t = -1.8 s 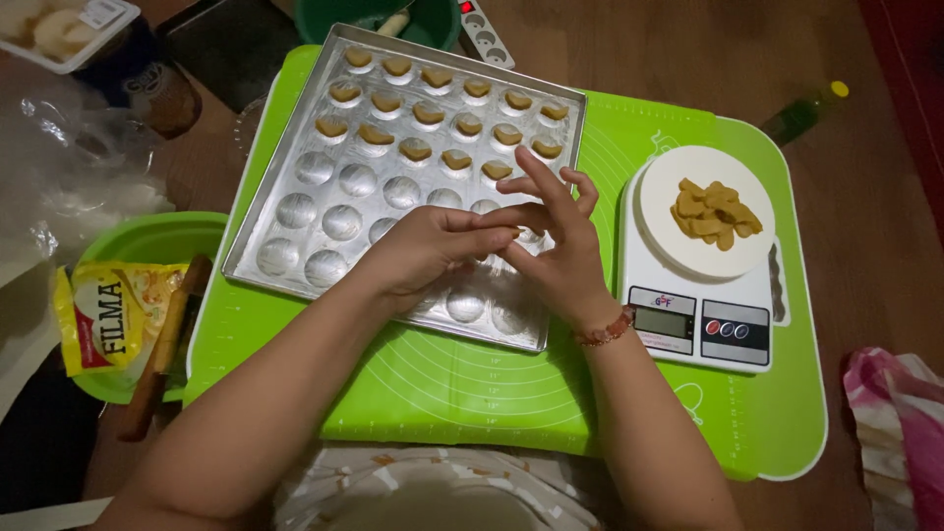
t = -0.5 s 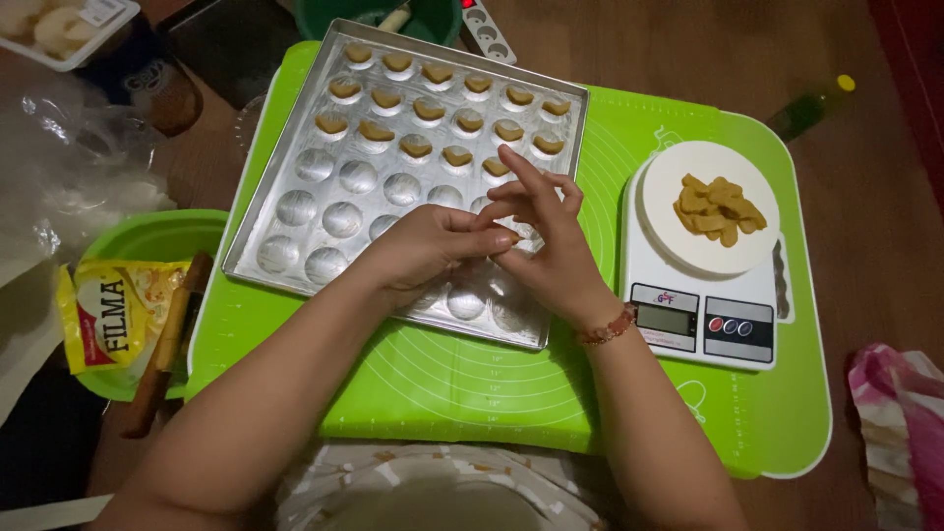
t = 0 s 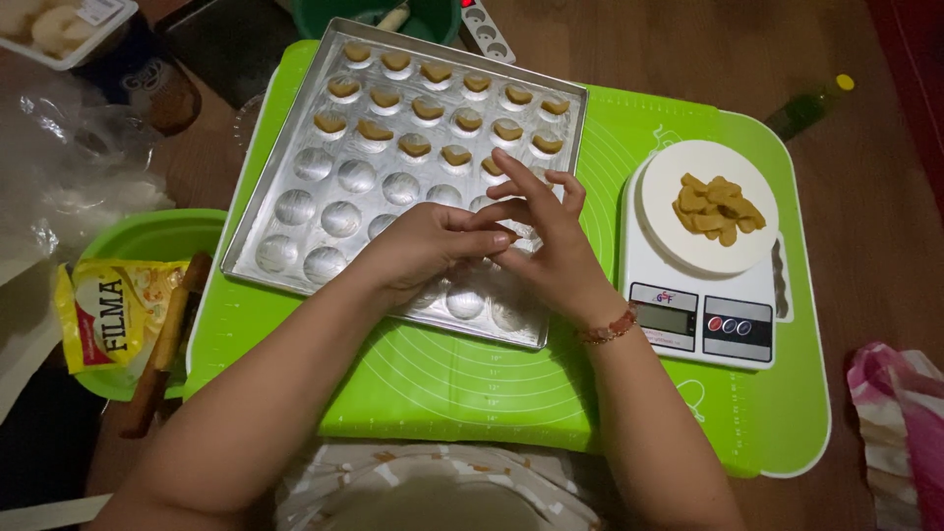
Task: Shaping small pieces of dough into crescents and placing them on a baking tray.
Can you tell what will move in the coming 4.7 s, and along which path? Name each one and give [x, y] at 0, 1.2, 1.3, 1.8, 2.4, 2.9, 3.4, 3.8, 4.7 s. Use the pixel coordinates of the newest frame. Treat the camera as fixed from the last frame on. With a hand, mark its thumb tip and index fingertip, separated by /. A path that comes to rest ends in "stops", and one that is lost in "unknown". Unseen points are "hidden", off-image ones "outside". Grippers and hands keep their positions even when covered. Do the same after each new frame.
small piece of tan dough: [512, 236] [510, 232] [510, 232] [505, 231] [506, 217] stops
left hand: [502, 241]/[500, 251] [498, 227]/[507, 240] [499, 228]/[507, 244] [491, 217]/[503, 237] [495, 220]/[501, 235] [491, 213]/[509, 223] [491, 209]/[505, 225] [492, 209]/[502, 224] [495, 207]/[508, 229]
right hand: [485, 253]/[494, 159] [485, 261]/[505, 156] [485, 262]/[499, 157] [486, 257]/[504, 158] [491, 242]/[516, 159] [494, 232]/[530, 155] [497, 225]/[521, 159] stops

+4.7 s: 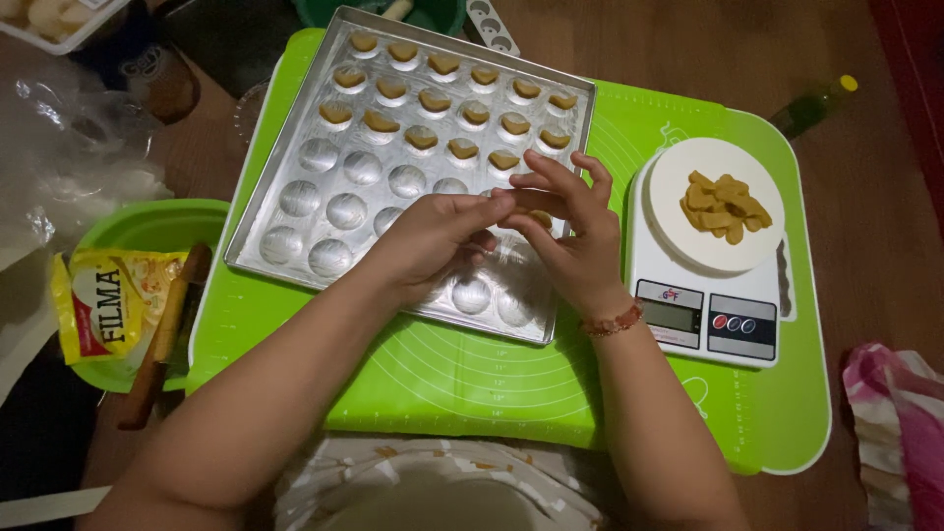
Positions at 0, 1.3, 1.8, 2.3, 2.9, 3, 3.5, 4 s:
small piece of tan dough: [518, 211] [508, 190] [511, 191] [512, 194] [500, 200] stops
left hand: [502, 203]/[513, 225] [476, 166]/[500, 185] [496, 190]/[502, 191] [498, 191]/[507, 196] [479, 196]/[485, 195] [472, 207]/[483, 200] [462, 208]/[478, 196] [474, 202]/[484, 186]
right hand: [505, 222]/[530, 157] [502, 223]/[549, 145] [517, 213]/[560, 151] [522, 208]/[592, 124] [517, 210]/[528, 145] [515, 213]/[518, 152] [525, 199]/[521, 146] [525, 199]/[526, 184]

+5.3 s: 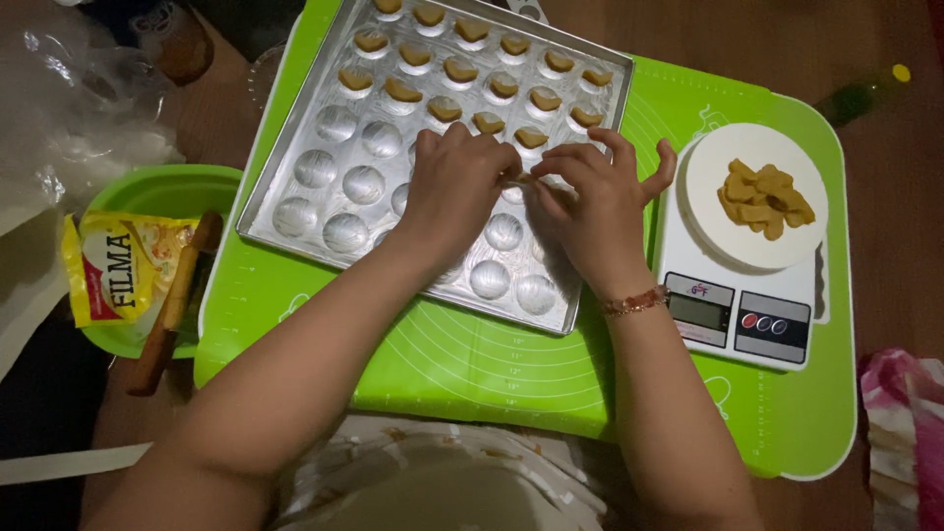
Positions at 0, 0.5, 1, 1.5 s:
left hand: [508, 179]/[512, 179] [504, 187]/[511, 188] [489, 190]/[502, 196] [508, 183]/[510, 173]
right hand: [530, 190]/[535, 179] [552, 202]/[535, 187] [535, 196]/[539, 186] [536, 200]/[553, 189]

